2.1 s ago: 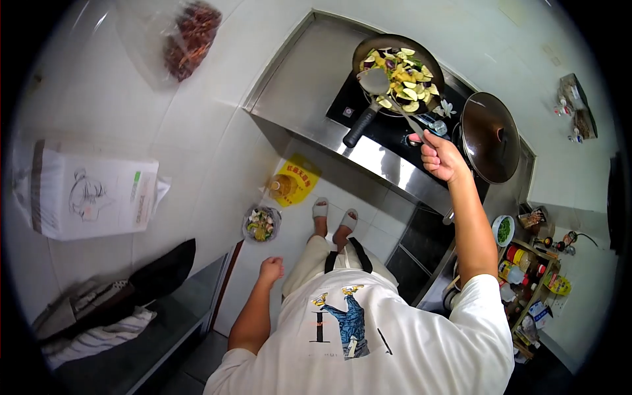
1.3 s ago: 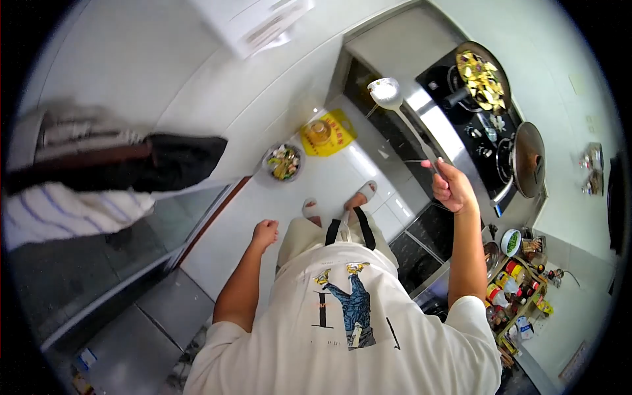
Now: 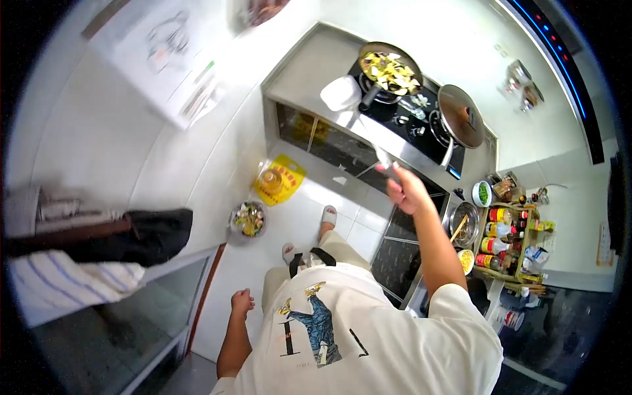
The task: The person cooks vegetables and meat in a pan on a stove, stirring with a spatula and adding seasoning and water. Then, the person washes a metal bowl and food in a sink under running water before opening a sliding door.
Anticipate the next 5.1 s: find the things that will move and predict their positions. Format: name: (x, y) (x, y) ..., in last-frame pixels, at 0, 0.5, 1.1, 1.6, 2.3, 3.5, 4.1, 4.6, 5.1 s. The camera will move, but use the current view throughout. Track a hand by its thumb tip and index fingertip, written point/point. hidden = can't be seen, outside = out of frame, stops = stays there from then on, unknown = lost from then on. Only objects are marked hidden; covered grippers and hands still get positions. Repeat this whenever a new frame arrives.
metal spatula: (361, 120) (421, 83) (434, 71) (409, 85) (415, 111) (415, 111) hidden hidden hidden
left hand: (248, 288)/(250, 292) (271, 241)/(270, 246) (367, 99)/(363, 106) (340, 137)/(339, 148) (305, 213)/(299, 215) (404, 285)/(399, 283) (375, 380)/(372, 379) outside outside
right hand: (397, 165)/(381, 168) (431, 103)/(432, 106) (458, 89)/(459, 88) (412, 109)/(414, 113) (350, 309)/(347, 311) (346, 356)/(341, 355) (314, 391)/(311, 388) outside outside

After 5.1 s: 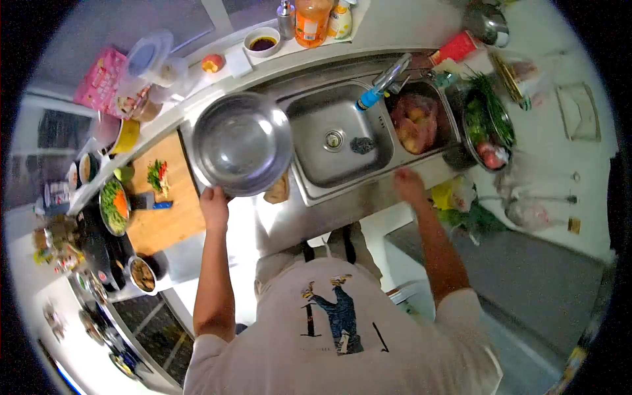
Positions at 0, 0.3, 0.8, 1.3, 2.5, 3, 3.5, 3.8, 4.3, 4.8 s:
large steel basin: (243, 144) (341, 135) (354, 132) (354, 121) (349, 132) (349, 131) (350, 132) (349, 135) (333, 176) (207, 301)
chrome faucet handle: (425, 75) (406, 82) (404, 84) (405, 84) (404, 86) (404, 86) (404, 85) (405, 82) (402, 89) hidden
left hand: (218, 184)/(224, 181) (317, 160)/(319, 165) (337, 162)/(341, 167) (342, 152)/(346, 153) (341, 161)/(342, 167) (339, 161)/(343, 166) (339, 162)/(343, 168) (338, 166)/(342, 166) (322, 212)/(329, 212) (225, 340)/(236, 333)
right hand: (394, 176)/(395, 175) (407, 85)/(404, 71) (403, 89)/(404, 84) (407, 85)/(407, 82) (406, 85)/(407, 84) (406, 85)/(410, 89) (405, 86)/(410, 87) (408, 82)/(407, 79) (370, 180)/(371, 188) (238, 304)/(243, 306)

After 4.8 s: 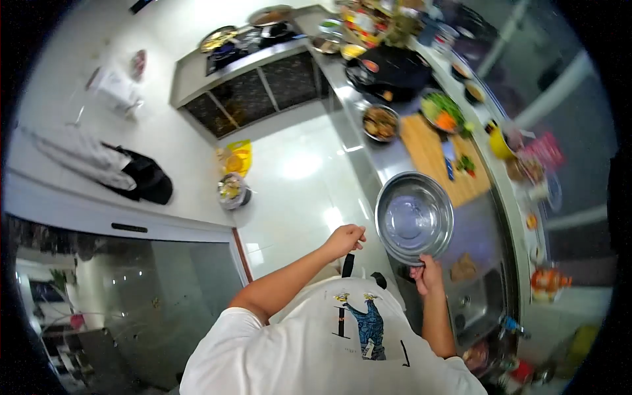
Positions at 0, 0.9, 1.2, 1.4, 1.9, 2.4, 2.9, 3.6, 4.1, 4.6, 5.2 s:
metal spatula: hidden (233, 41) (233, 41) (232, 39) (217, 39) (214, 40) (210, 40) (195, 36) stops
large steel basin: (414, 218) (251, 42) (237, 22) (236, 19) (228, 15) (223, 15) (219, 16) (222, 13) (221, 16) (223, 14) (204, 18)
left hand: (364, 227)/(364, 238) (228, 125)/(232, 127) (232, 62)/(236, 65) (232, 40)/(237, 44) (212, 40)/(215, 41) (209, 44)/(212, 46) (206, 45)/(209, 46) (187, 44)/(188, 44) (187, 43)/(187, 43) (184, 47)/(186, 49) (194, 51)/(197, 50)
right hand: (422, 254)/(419, 259) (267, 44)/(267, 48) (248, 22)/(250, 24) (245, 17)/(246, 20) (237, 13)/(236, 16) (231, 12)/(232, 15) (227, 12)/(229, 14) (230, 8)/(230, 11) (229, 11)/(230, 14) (229, 11)/(233, 12) (218, 13)/(216, 6)

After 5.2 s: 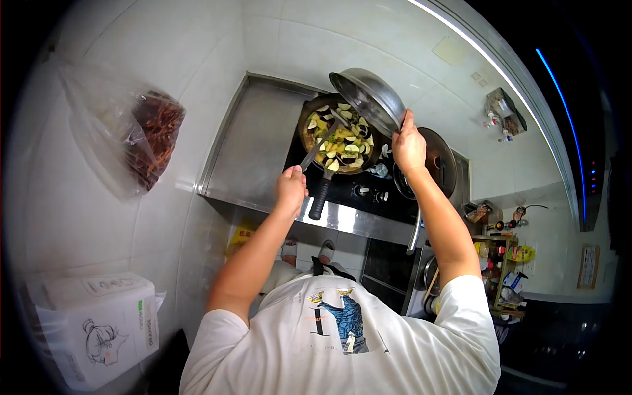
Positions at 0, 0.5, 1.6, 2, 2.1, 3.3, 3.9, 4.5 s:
metal spatula: (320, 142) (324, 148) (320, 164) stops
large steel basin: (367, 102) (376, 102) (438, 145) (445, 339) (441, 357) outside outside outside
left hand: (299, 165)/(304, 168) (301, 173)/(307, 179) (256, 275)/(253, 279) (307, 297)/(303, 297) (316, 297)/(312, 299) (346, 356)/(341, 354) (365, 384)/(360, 382) (388, 374)/(385, 375)
right hand: (400, 133)/(411, 111) (406, 133)/(417, 115) (424, 177)/(416, 174) (419, 353)/(411, 347) (414, 369)/(407, 364) outside outside outside

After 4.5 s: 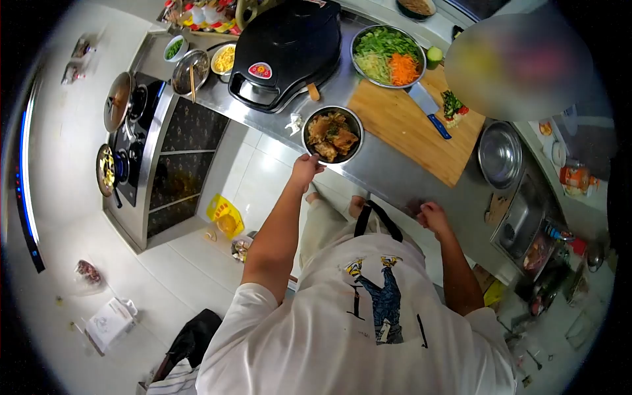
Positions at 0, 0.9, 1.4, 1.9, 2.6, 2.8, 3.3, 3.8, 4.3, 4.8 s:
metal spatula: (111, 194) (111, 194) (111, 194) (111, 194) (107, 185) (98, 189) (91, 173) (90, 171) (83, 173) (73, 190)
small steel meat bowl: (332, 135) (181, 226) (144, 256) (131, 255) (120, 252) (112, 247) (85, 201) (84, 189) (79, 192) (79, 191)
left hand: (316, 154)/(320, 158) (192, 241)/(197, 238) (162, 268)/(162, 263) (146, 264)/(148, 262) (133, 262)/(135, 259) (125, 255)/(127, 253) (91, 205)/(94, 206) (90, 192)/(93, 193) (87, 197)/(89, 198) (86, 198)/(88, 200)
right hand: (423, 205)/(420, 208) (235, 183)/(240, 184) (112, 211)/(117, 210) (117, 201)/(121, 200) (120, 202)/(124, 195) (107, 196)/(110, 196) (96, 173)/(98, 167) (93, 167)/(97, 164) (87, 168)/(87, 163) (77, 179)/(74, 180)

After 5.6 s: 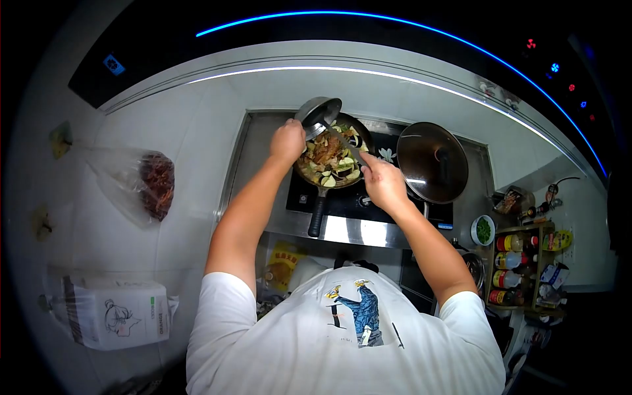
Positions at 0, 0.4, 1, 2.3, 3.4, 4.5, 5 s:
metal spatula: (341, 139) (356, 146) (364, 150) (358, 154) (348, 158) (327, 146) (327, 146)
small steel meat bowl: (317, 118) (311, 118) (299, 116) (265, 149) (256, 175) (364, 241) (428, 369)
left hand: (302, 129)/(297, 130) (296, 129)/(291, 130) (284, 127)/(281, 130) (258, 172)/(261, 178) (246, 195)/(249, 201) (339, 255)/(341, 261) (408, 370)/(403, 371)
right hand: (367, 168)/(365, 153) (381, 180)/(379, 168) (384, 178)/(386, 168) (378, 177)/(375, 176) (341, 195)/(348, 189) (356, 327)/(357, 324) outside/(372, 394)

